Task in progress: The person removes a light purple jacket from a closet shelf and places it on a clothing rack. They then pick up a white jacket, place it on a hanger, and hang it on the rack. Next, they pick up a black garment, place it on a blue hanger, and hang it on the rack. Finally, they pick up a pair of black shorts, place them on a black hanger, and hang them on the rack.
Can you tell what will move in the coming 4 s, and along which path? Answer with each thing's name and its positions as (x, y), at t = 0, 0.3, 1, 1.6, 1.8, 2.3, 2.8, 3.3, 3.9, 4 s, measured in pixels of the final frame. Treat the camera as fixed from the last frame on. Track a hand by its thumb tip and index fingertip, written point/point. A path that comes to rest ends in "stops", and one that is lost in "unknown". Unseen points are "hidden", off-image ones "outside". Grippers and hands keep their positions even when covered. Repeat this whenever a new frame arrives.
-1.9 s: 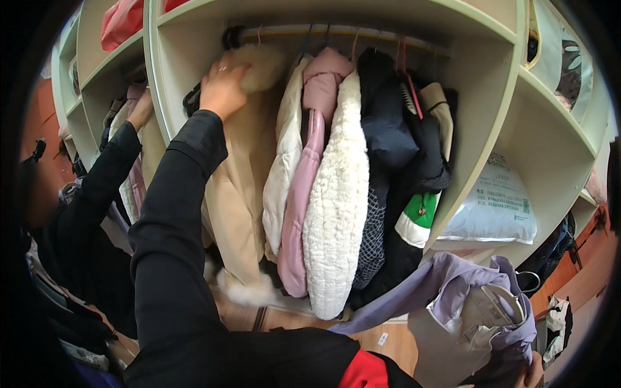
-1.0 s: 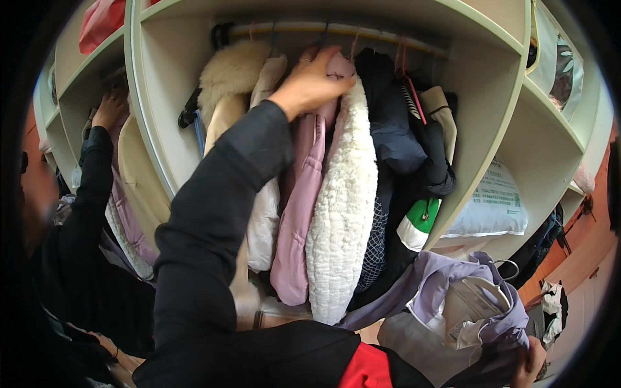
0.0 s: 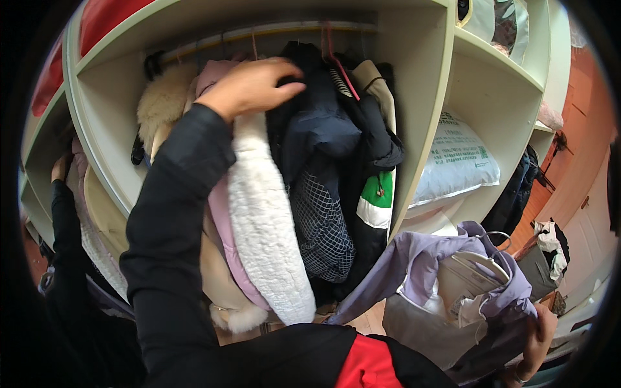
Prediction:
light purple and white jacket on a hanger: (456, 291) (452, 298) (455, 303) (443, 290) (446, 292) (449, 325) (495, 319) (547, 297) (556, 277) (560, 264)
cream padded jacket: (196, 144) (194, 122) (194, 122) (194, 122) (194, 122) hidden hidden hidden hidden hidden
white fluffy jacket: (262, 213) (274, 223) (269, 241) (269, 241) (269, 241) (269, 241) hidden hidden hidden hidden
navy hooded patterned jacket: (318, 170) (310, 164) (306, 177) (311, 171) (301, 167) (315, 205) hidden hidden hidden hidden
black garment with striped collar: (342, 85) (342, 85) (333, 95) (340, 63) (318, 65) (316, 94) hidden hidden hidden hidden
left hand: (297, 90)/(293, 82) (312, 105)/(290, 105) (321, 106)/(326, 95) (344, 101)/(353, 84) (310, 100)/(322, 92) (320, 157)/(333, 147) (417, 283)/(429, 278) (565, 268)/(565, 270) (575, 241)/(574, 244) (578, 233)/(576, 236)
right hand: (530, 324)/(532, 315) (527, 329)/(529, 319) (523, 332)/(527, 321) (528, 314)/(525, 294) (530, 321)/(527, 299) (517, 357)/(524, 347) (546, 361)/(552, 354) (551, 313)/(557, 308) (555, 262)/(564, 258) (585, 269)/(588, 269)

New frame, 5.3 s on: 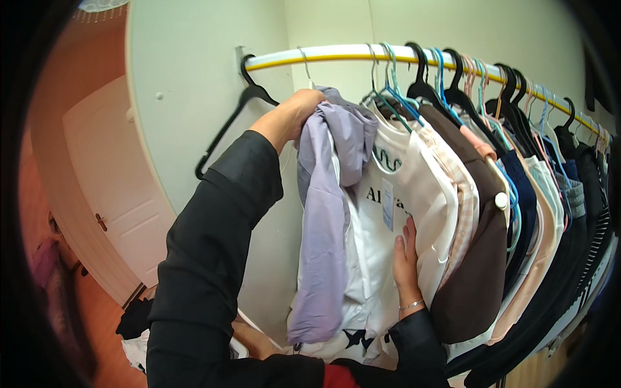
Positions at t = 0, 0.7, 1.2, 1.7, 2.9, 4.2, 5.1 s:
light purple and white jacket on a hanger: (330, 204) (353, 234) (353, 278) stops
white half-zip jacket: (136, 351) (136, 351) (136, 351) (136, 351) (145, 348) (137, 363) (124, 364)
left hand: (327, 97)/(336, 103) (314, 177)/(296, 159) (223, 377)/(223, 369) outside (160, 383)/(165, 384) (173, 384)/(176, 373) (161, 366)/(148, 352)
right hand: (397, 239)/(407, 227) (350, 177)/(350, 168) (373, 294)/(374, 288) (379, 367)/(377, 368) (165, 328)/(167, 325) (148, 355)/(153, 355) (145, 375)/(141, 374)

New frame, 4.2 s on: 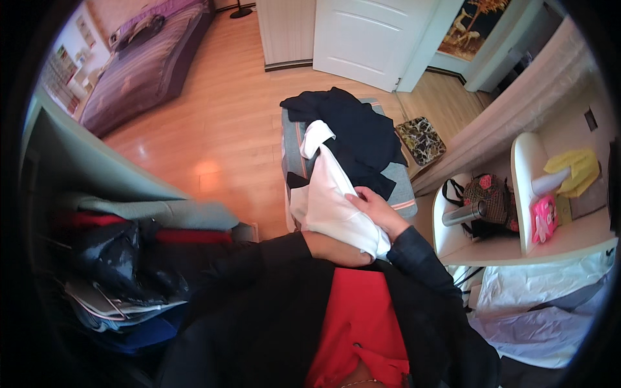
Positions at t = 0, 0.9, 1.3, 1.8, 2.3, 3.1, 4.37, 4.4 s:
white half-zip jacket: (335, 204) (341, 226) (393, 239) (465, 235) (515, 267) (500, 319) (472, 303) (473, 304)
left hand: (366, 258)/(378, 246) (339, 203)/(335, 176) (319, 175)/(320, 170) (312, 174)/(310, 160) (429, 247)/(447, 231) (460, 312)/(475, 291) (475, 279)/(500, 244) (471, 279)/(494, 248)
right hand: (348, 192)/(345, 187) (353, 242)/(338, 231) (442, 220)/(425, 203) (528, 273)/(524, 244) (585, 272)/(589, 247) (569, 323)/(575, 309) (524, 278)/(515, 272) (525, 278)/(516, 271)

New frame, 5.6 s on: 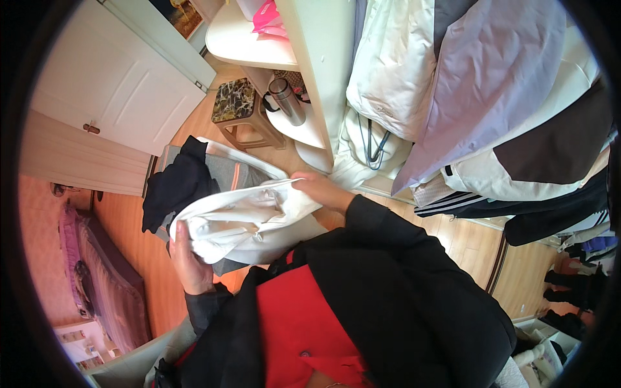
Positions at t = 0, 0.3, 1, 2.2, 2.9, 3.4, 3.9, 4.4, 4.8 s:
white half-zip jacket: (247, 221) (246, 228) (236, 235) (230, 251) (178, 228) (171, 223) (155, 230) (239, 201) (233, 167)
black plastic hanger: hidden hidden hidden hidden (463, 11) (169, 40) (175, 115) (201, 60) outside
blue wire hanger: (371, 145) (371, 145) (373, 146) (366, 166) stops
left hand: (179, 225)/(190, 212) (179, 246)/(190, 231) (186, 240)/(196, 229) (189, 252)/(195, 242) (122, 196)/(136, 186) (82, 123)/(112, 124) (47, 194)/(57, 183) (137, 242)/(125, 208) (157, 171)/(140, 130)
right hand: (295, 183)/(291, 186) (377, 148)/(380, 150) (372, 146)/(371, 150) unknown

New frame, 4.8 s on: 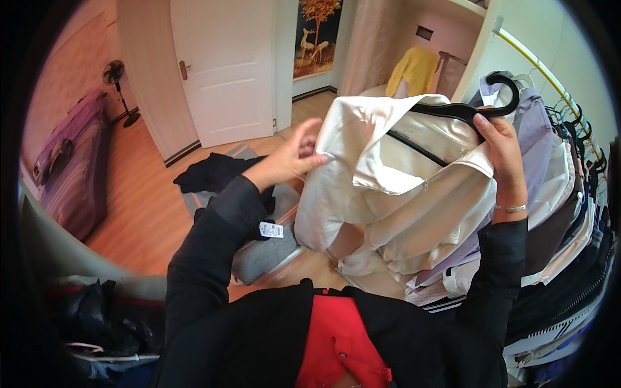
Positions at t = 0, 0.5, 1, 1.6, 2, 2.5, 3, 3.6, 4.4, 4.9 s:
white half-zip jacket: (393, 184) (367, 193) (387, 186) (360, 154) (388, 158) (470, 214) (511, 211) (468, 156) (473, 170) (473, 170)
black plastic hanger: (446, 116) (475, 146) (447, 84) (395, 66) (418, 68) (554, 125) (570, 103) (509, 58) hidden hidden
left hand: (325, 153)/(320, 122) (328, 101)/(337, 116) (390, 83)/(389, 72) (333, 6)/(340, 1) (365, 39)/(358, 6) (332, 281)/(336, 277) (323, 270)/(326, 267) (294, 270)/(299, 267) (278, 301)/(281, 290) (274, 312)/(276, 303)
right hand: (480, 115)/(472, 110) (493, 139)/(481, 132) (459, 71)/(448, 73) (486, 111)/(478, 110) (508, 102)/(499, 92) (573, 221)/(568, 217) (592, 188)/(589, 189) (523, 88)/(524, 88) (415, 225)/(413, 224) (402, 246)/(401, 248)

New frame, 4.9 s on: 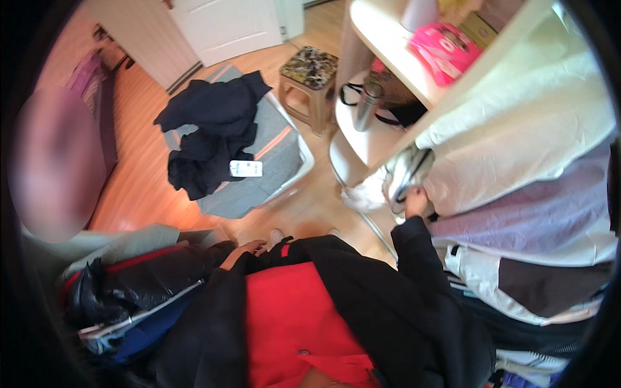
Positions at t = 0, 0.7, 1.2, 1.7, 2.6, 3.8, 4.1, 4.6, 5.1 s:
blue wire hanger: (409, 184) (401, 204) (417, 216) (415, 223) (378, 243) (285, 224) (305, 220) (315, 238) (295, 218)
black garment: (206, 105) (206, 105) (206, 105) (206, 105) (206, 105) (206, 105) (195, 103) (205, 104) (125, 79)
left hand: (261, 252)/(264, 242) (269, 236)/(276, 227) (265, 230)/(271, 225) (265, 230)/(272, 229) (281, 231)/(286, 226) (243, 193)/(254, 179) (212, 121)/(202, 101) (209, 103)/(209, 97) (77, 85)/(89, 69)
right hand: (414, 188)/(413, 190) (416, 202)/(409, 205) (434, 205)/(429, 209) (434, 213)/(429, 214) (393, 293)/(385, 291) (364, 207)/(359, 222) (363, 236)/(358, 249) (359, 265)/(354, 277) (351, 226)/(345, 239)

